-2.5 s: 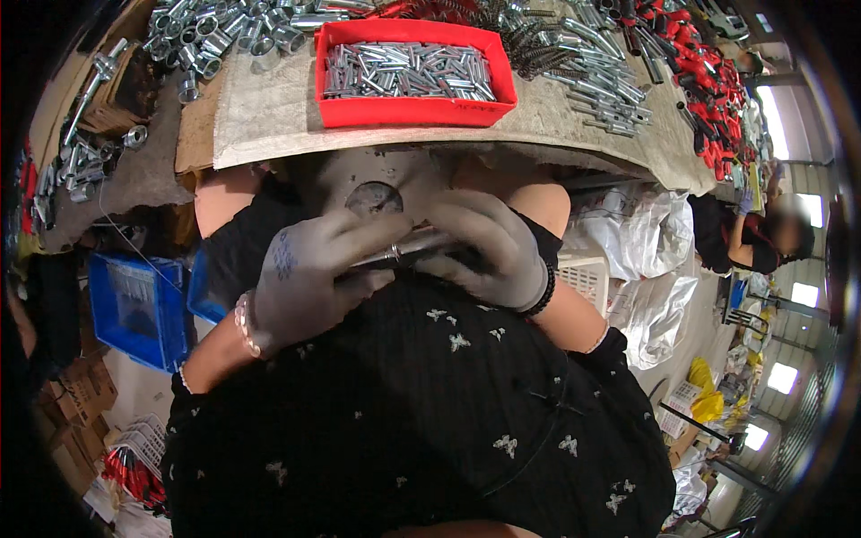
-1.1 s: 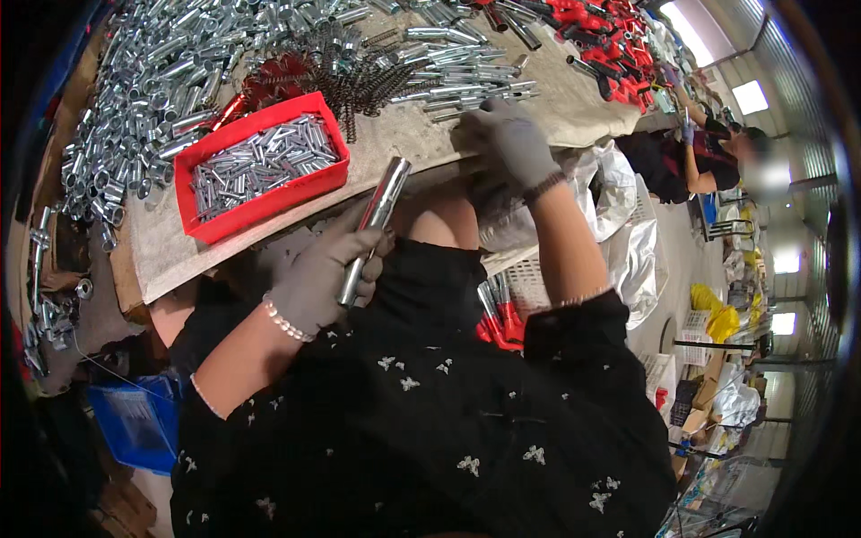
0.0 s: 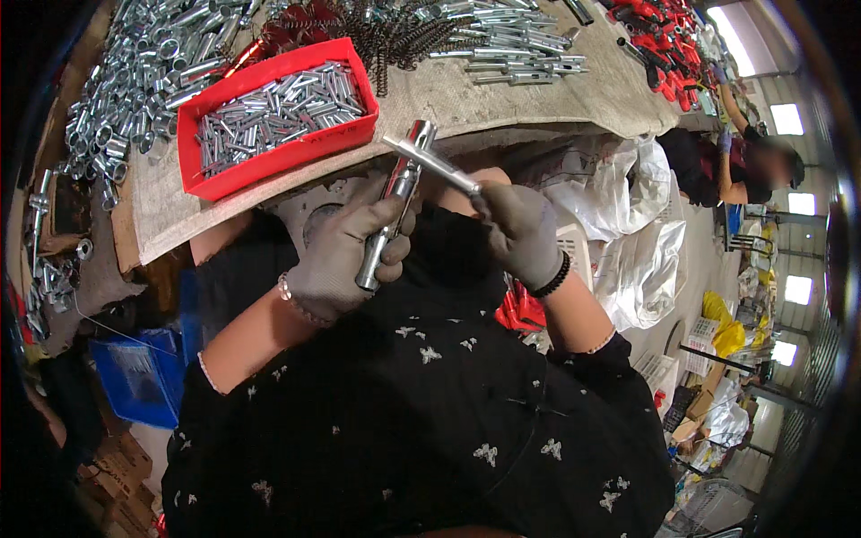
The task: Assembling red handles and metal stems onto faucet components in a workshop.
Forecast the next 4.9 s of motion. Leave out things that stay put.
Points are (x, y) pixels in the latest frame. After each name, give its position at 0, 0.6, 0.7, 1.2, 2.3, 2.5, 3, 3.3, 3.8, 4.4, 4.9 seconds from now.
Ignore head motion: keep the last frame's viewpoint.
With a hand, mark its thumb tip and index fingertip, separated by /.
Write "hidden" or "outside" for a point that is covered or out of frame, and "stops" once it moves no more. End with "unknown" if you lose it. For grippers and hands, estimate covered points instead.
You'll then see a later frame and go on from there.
chrome tubular valve body: (396, 204) (396, 203) (396, 208) (368, 226) (339, 287) (338, 288) (339, 270) (339, 274) (335, 282) (255, 259) (233, 261)
stepped metal stem: (437, 165) (523, 163) (460, 161) (475, 90) stops
left hand: (396, 203)/(413, 193) (392, 205)/(411, 191) (396, 206)/(415, 188) (373, 257)/(377, 208) (332, 322)/(309, 294) (331, 318)/(309, 292) (316, 293)/(310, 276) (329, 301)/(316, 273) (328, 315)/(317, 283) (251, 286)/(255, 262) (227, 284)/(233, 263)
right hand: (487, 215)/(480, 198) (512, 221)/(509, 201) (501, 194)/(493, 178) (412, 229)/(380, 186) (364, 302)/(358, 271) (366, 298)/(367, 262) (359, 298)/(359, 277) (361, 286)/(364, 263) (355, 299)/(357, 268) (221, 56)/(214, 59) (247, 39)/(245, 35)

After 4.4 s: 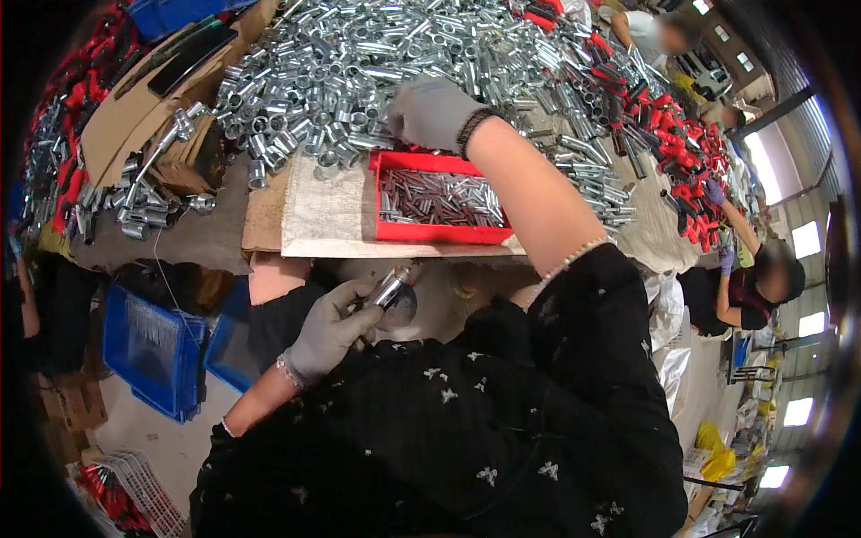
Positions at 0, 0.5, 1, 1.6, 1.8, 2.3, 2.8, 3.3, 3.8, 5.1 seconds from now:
chrome tubular valve body: (385, 293) (369, 287) (404, 279) (456, 301) (445, 289) (451, 308) (428, 310) (405, 312) (380, 314) (385, 347)
red cylindrical sleeve: hidden hidden (485, 211) (472, 292) (457, 268) (476, 304) (435, 290) (408, 280) (412, 305) (421, 343)
dark coil spring: hidden hidden hidden hidden hidden (520, 297) (462, 291) (436, 270) (448, 302) hidden
red pistol-grip handle: hidden hidden hidden hidden hidden hidden hidden (619, 107) (514, 280) (515, 349)
left hand: (376, 313)/(380, 296) (360, 303)/(364, 289) (393, 296)/(394, 278) (480, 316)/(461, 297) (461, 283)/(449, 283) (485, 328)/(468, 305) (438, 313)/(444, 285) (408, 308)/(414, 275) (418, 331)/(403, 300) (416, 362)/(412, 342)
right hand: (407, 126)/(396, 123) (423, 122)/(418, 115) (512, 225)/(503, 178) (527, 233)/(532, 214) (515, 203)/(525, 187) (535, 295)/(532, 277) (604, 111)/(609, 103) (620, 117)/(623, 118) (526, 301)/(521, 258) (520, 344)/(501, 332)

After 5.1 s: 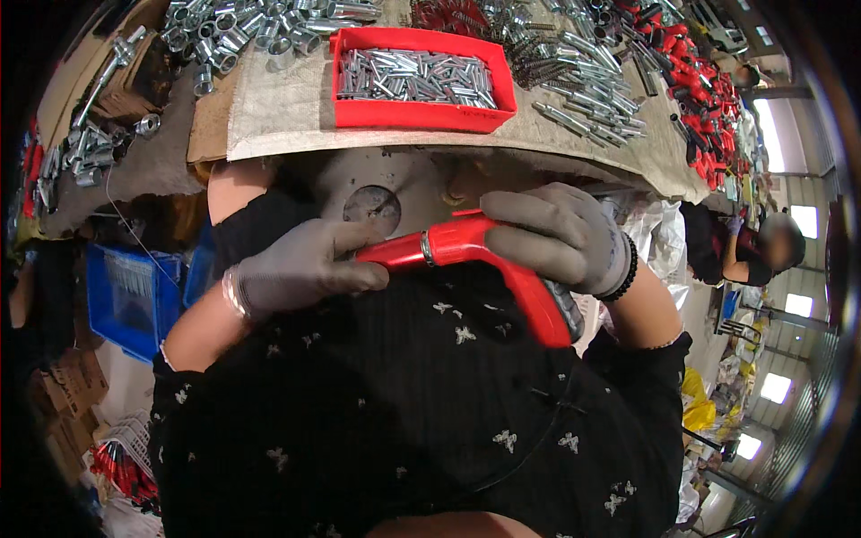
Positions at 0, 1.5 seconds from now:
chrome tubular valve body: (350, 257) (367, 282)
red cylindrical sleeve: (393, 252) (418, 261)
red pistol-grip handle: (511, 260) (535, 264)
left hand: (386, 275)/(384, 250) (414, 260)/(401, 304)
right hand: (516, 253)/(493, 234) (539, 247)/(521, 226)

